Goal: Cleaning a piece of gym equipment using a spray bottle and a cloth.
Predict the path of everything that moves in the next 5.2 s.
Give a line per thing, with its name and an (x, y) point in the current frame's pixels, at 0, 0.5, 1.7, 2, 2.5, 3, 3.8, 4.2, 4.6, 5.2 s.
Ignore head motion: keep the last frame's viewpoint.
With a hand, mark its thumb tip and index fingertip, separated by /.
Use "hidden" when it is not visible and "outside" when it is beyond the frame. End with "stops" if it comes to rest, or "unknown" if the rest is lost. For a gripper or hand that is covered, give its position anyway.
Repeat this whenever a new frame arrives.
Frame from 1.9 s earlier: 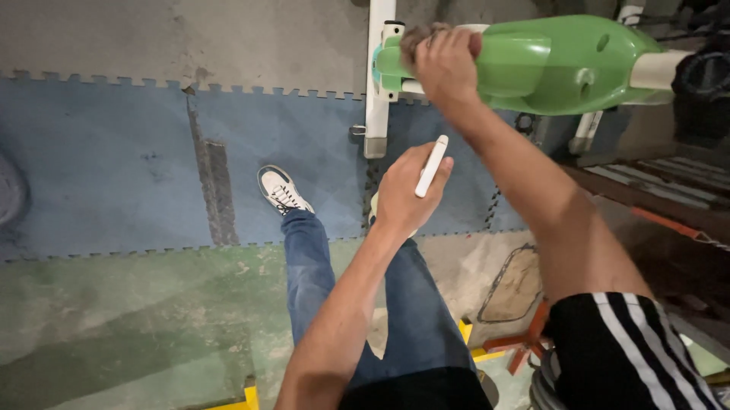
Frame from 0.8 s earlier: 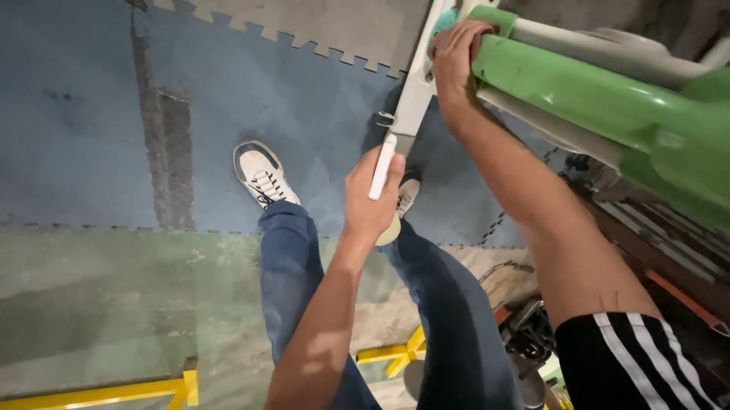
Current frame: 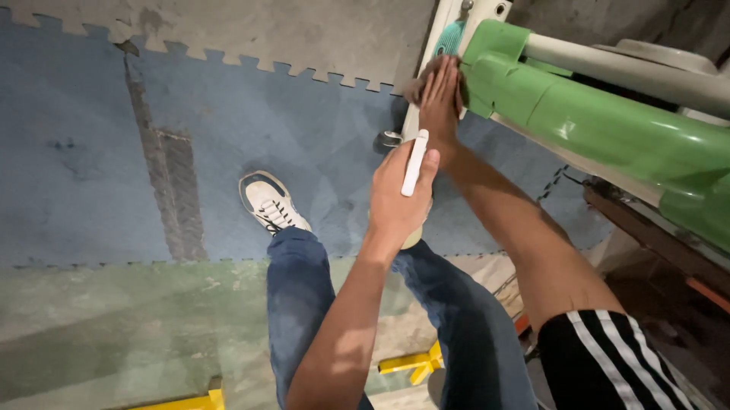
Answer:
spray bottle with white nozzle: (413, 174) (410, 174) (411, 171) (424, 182) (423, 203) (420, 224) (416, 224) (418, 217) (415, 211) (432, 279)
brown cleaning cloth: (427, 82) (418, 68) (399, 99) (418, 109) (430, 124) (411, 119) (399, 150) (451, 107) (447, 111) (529, 143)
left hand: (435, 152)/(425, 142) (431, 154)/(421, 145) (436, 150)/(426, 149) (447, 162)/(439, 155) (449, 188)/(440, 186) (443, 212)/(431, 212) (442, 212)/(431, 213) (443, 203)/(434, 200) (440, 196)/(432, 196) (467, 264)/(458, 245)
right hand: (435, 97)/(436, 67) (423, 80)/(428, 49) (409, 114)/(409, 87) (404, 124)/(419, 102) (424, 115)/(438, 108) (400, 129)/(414, 111) (412, 138)/(432, 130) (463, 111)/(457, 97) (474, 99)/(463, 92) (562, 164)/(568, 143)

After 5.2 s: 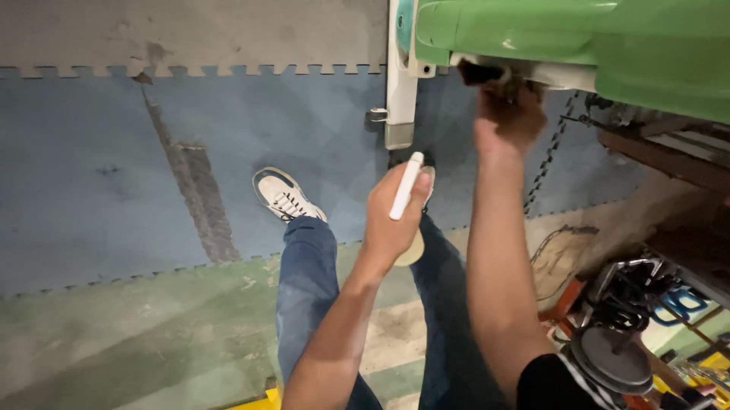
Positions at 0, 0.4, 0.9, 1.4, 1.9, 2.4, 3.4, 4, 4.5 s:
spray bottle with white nozzle: (403, 197) (444, 184) (472, 192) (435, 175) (449, 169) (443, 181) (445, 207) (452, 248) (511, 359)
brown cleaning cloth: (493, 75) (487, 71) (506, 77) (454, 71) (457, 71) (513, 79) (518, 97) (540, 9) (692, 51)
left hand: (428, 175)/(422, 164) (479, 162)/(463, 144) (510, 172)/(495, 149) (466, 158)/(454, 144) (485, 145)/(472, 132) (475, 159)/(459, 149) (479, 183)/(464, 172) (495, 225)/(478, 202) (576, 352)/(551, 303)
right hand: (528, 86)/(529, 66) (514, 78)/(514, 57) (535, 68)/(539, 53) (500, 33)/(487, 14) (488, 47)/(475, 37) (538, 62)/(539, 43) (539, 103)/(536, 87) (519, 59)/(507, 22) (661, 118)/(625, 57)

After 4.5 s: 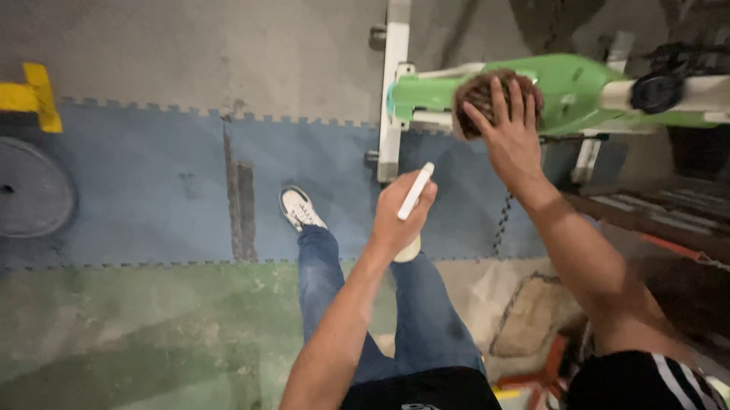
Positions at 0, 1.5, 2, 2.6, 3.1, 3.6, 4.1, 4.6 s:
spray bottle with white nozzle: (412, 200) (573, 273) (559, 246) (535, 227) (502, 162) (492, 212) (492, 204) (476, 194)
brown cleaning cloth: (493, 101) (517, 105) (548, 98) (468, 98) (491, 109) (444, 92) (453, 101) (442, 98)
left hand: (431, 188)/(428, 178) (599, 261)/(581, 249) (575, 234)/(565, 232) (539, 216)/(533, 214) (503, 157)/(502, 153) (490, 204)/(479, 196) (489, 195)/(482, 188) (474, 185)/(471, 180)
right hand: (493, 130)/(468, 103) (519, 127)/(509, 117) (561, 122)/(532, 119) (487, 114)/(464, 110) (504, 128)/(488, 112) (450, 104)/(433, 95) (471, 110)/(449, 102) (459, 112)/(441, 106)

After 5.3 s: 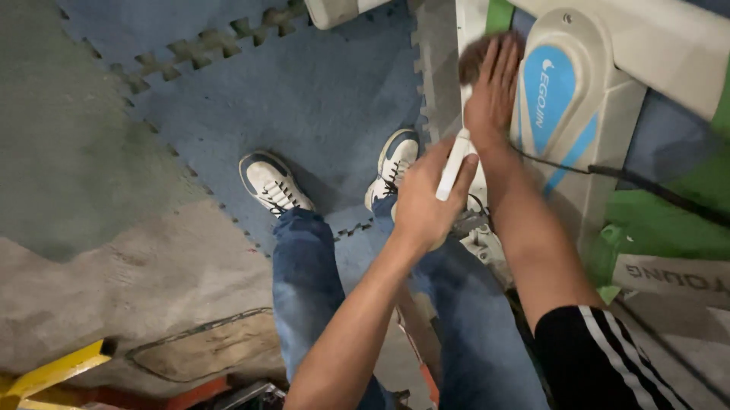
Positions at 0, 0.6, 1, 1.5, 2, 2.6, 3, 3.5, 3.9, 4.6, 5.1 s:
spray bottle with white nozzle: (449, 177) (466, 173) (470, 172) (455, 193) (436, 253) (463, 266) (493, 259) (592, 323) (583, 331) (569, 342) (550, 318)
brown cleaning cloth: (481, 59) (484, 23) (483, 72) (484, 101) (563, 69) (561, 37) (551, 57) (602, 142) (649, 139) (606, 147) (589, 131)
left hand: (472, 156)/(462, 137) (489, 154)/(478, 141) (495, 156)/(483, 142) (480, 177)/(472, 162) (477, 235)/(462, 201) (509, 256)/(497, 225) (540, 252)/(521, 224) (659, 323)/(635, 275) (644, 329)/(621, 283) (626, 339)/(602, 292) (607, 316)/(580, 270)
right hand: (483, 83)/(501, 36) (484, 55)/(511, 12) (489, 103)/(508, 60) (475, 123)/(493, 83) (555, 106)/(547, 62) (519, 79)/(522, 44) (541, 98)/(523, 59) (577, 170)/(602, 132) (615, 178)/(642, 136) (593, 175)/(596, 158) (570, 161)/(582, 120)

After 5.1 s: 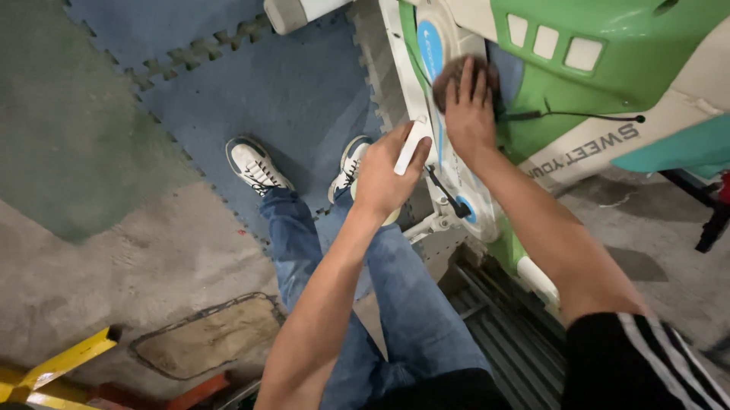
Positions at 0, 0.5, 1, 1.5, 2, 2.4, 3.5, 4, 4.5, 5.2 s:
spray bottle with white nozzle: (407, 155) (433, 170) (508, 197) (563, 214) (515, 251) (518, 193) (402, 169) (413, 163) (420, 162) (426, 151)
brown cleaning cloth: (463, 80) (463, 156) (545, 200) (582, 226) (547, 202) (499, 158) (447, 58) (457, 134) (458, 137) (444, 92)
left hand: (429, 141)/(421, 126) (460, 159)/(450, 137) (551, 189)/(528, 165) (592, 222)/(571, 202) (572, 211)/(558, 198) (541, 192)/(531, 183) (421, 161)/(412, 153) (429, 151)/(418, 138) (437, 152)/(426, 142) (444, 139)/(431, 126)
right hand: (457, 103)/(456, 72) (439, 160)/(446, 153) (549, 210)/(569, 186) (592, 194)/(590, 179) (535, 199)/(550, 173) (490, 190)/(499, 168) (448, 71)/(438, 39) (451, 147)/(446, 121) (460, 150)/(453, 131) (452, 107)/(447, 78)

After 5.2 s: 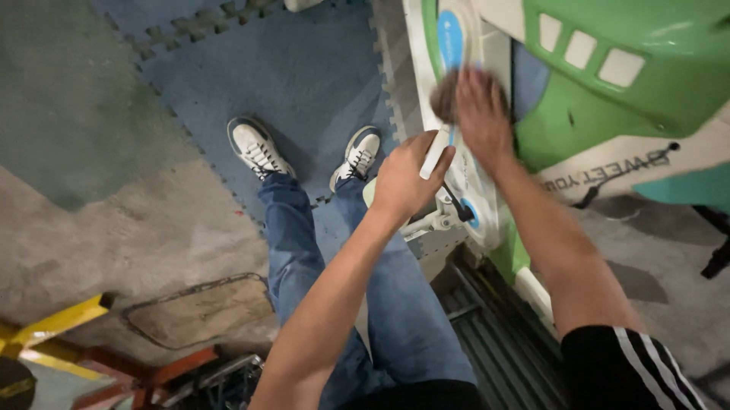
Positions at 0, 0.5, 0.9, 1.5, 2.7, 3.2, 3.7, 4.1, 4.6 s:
spray bottle with white nozzle: (431, 161) (417, 139) (407, 122) (398, 124) (389, 78) (387, 83) (387, 108) (384, 111) (385, 120)
brown cleaning cloth: (459, 93) (450, 59) (446, 47) (444, 45) (409, 7) (414, 25) (428, 114) (405, 45) (414, 67)
left hand: (452, 150)/(439, 133) (437, 125)/(425, 117) (425, 105)/(415, 96) (411, 112)/(406, 110) (400, 62)/(395, 61) (399, 69)/(395, 71) (401, 95)/(394, 103) (399, 100)/(393, 109) (399, 109)/(392, 120)
right hand: (465, 110)/(464, 80) (434, 82)/(434, 53) (438, 69)/(436, 38) (433, 66)/(436, 35) (403, 18)/outside (397, 19)/(418, 12) (415, 110)/(439, 111) (402, 56)/(414, 32) (401, 79)/(421, 64)

